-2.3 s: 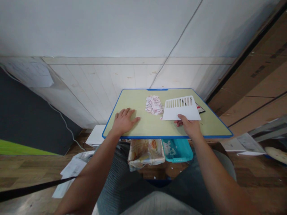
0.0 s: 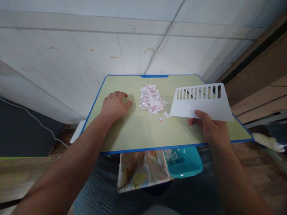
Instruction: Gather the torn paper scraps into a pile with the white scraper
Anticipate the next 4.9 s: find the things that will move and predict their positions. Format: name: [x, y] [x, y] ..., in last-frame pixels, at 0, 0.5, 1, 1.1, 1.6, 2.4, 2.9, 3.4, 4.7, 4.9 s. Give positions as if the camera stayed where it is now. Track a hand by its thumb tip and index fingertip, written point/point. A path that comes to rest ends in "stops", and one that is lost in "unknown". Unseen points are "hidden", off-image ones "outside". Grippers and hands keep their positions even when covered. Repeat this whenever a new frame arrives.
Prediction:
white slotted plastic scraper: [201, 103] [203, 106] [205, 108] [205, 108] [198, 114] [197, 119] [200, 113] [203, 104] stops
white paper scrap: [166, 115] [170, 120] [173, 125] [173, 126] [174, 138] [178, 147] hidden hidden hidden hidden

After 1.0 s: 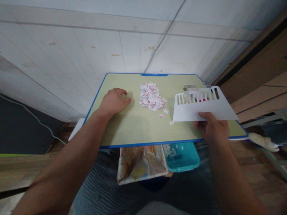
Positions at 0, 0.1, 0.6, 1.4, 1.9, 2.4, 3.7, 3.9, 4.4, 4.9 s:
white slotted plastic scraper: [203, 106] [202, 105] [195, 111] [194, 116] [197, 111] [200, 101] [200, 102] [200, 102] [199, 102] [198, 103]
white paper scrap: [171, 122] [171, 123] [172, 134] [176, 143] hidden hidden hidden hidden hidden hidden
right hand: [196, 112]/[201, 116] [196, 112]/[202, 114] [192, 117]/[196, 114] [193, 120]/[197, 120] [195, 115]/[199, 109] [190, 107]/[191, 112] [190, 108]/[193, 111] [190, 108]/[192, 111] [189, 108]/[191, 115] [190, 109]/[193, 114]

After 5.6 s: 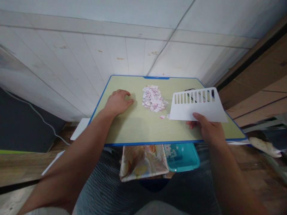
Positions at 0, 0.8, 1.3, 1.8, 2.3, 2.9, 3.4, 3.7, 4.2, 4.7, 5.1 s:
white slotted plastic scraper: [197, 106] [195, 116] [193, 118] [200, 105] [196, 107] [197, 116] [195, 120] [196, 119] [192, 104] [193, 105] [195, 105]
white paper scrap: [168, 116] [175, 139] [177, 144] hidden hidden hidden hidden hidden hidden hidden hidden
white paper scrap: hidden hidden hidden [169, 116] [169, 120] [173, 135] [176, 142] hidden hidden hidden hidden
left hand: [132, 100]/[130, 96] [131, 100]/[129, 96] [131, 100]/[129, 96] [132, 101]/[130, 97] [136, 106]/[134, 100] [135, 104]/[133, 98] stops
right hand: [190, 112]/[193, 117] [193, 119]/[195, 117] [194, 123]/[196, 118] [190, 111]/[192, 117] [190, 114]/[193, 122] [193, 120]/[198, 127] [194, 123]/[198, 125] [196, 123]/[199, 125] [185, 110]/[187, 119] [186, 111]/[187, 114] [188, 111]/[190, 112]

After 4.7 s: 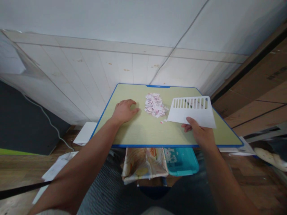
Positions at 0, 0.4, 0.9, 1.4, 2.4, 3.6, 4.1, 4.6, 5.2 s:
right hand: [185, 117]/[187, 120] [187, 117]/[190, 118] [186, 121]/[190, 128] [186, 117]/[189, 119] [187, 116]/[190, 118] [187, 118]/[190, 119] stops

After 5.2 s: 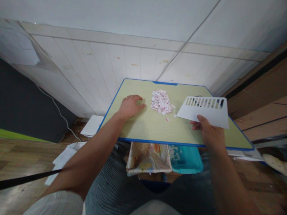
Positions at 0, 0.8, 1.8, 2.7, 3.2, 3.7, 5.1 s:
white slotted plastic scraper: [204, 112] [201, 111] [205, 112] [202, 112] [202, 114] [203, 116] [201, 116]
white paper scrap: [175, 116] [173, 118] [176, 118] [175, 124] [176, 128] [177, 131] [178, 134]

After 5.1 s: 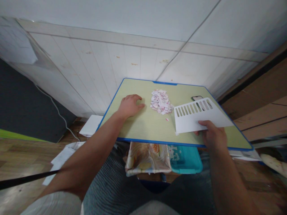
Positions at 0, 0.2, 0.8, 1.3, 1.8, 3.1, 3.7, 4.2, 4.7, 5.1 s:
white slotted plastic scraper: [200, 116] [200, 118] [200, 120] [194, 110] [201, 112] [204, 115] [200, 113] [196, 116] [191, 121] [192, 121]
pink-marked paper scrap: [167, 119] [167, 119] [167, 119] [167, 119] [173, 123] [176, 128] [177, 129] hidden hidden hidden
right hand: [197, 122]/[202, 124] [198, 124]/[202, 122] [199, 122]/[203, 120] [188, 117]/[191, 129] [195, 118]/[198, 118] [200, 120]/[205, 119] [194, 118]/[198, 121] [191, 121]/[195, 130] [185, 126]/[191, 137] [186, 125]/[192, 138]

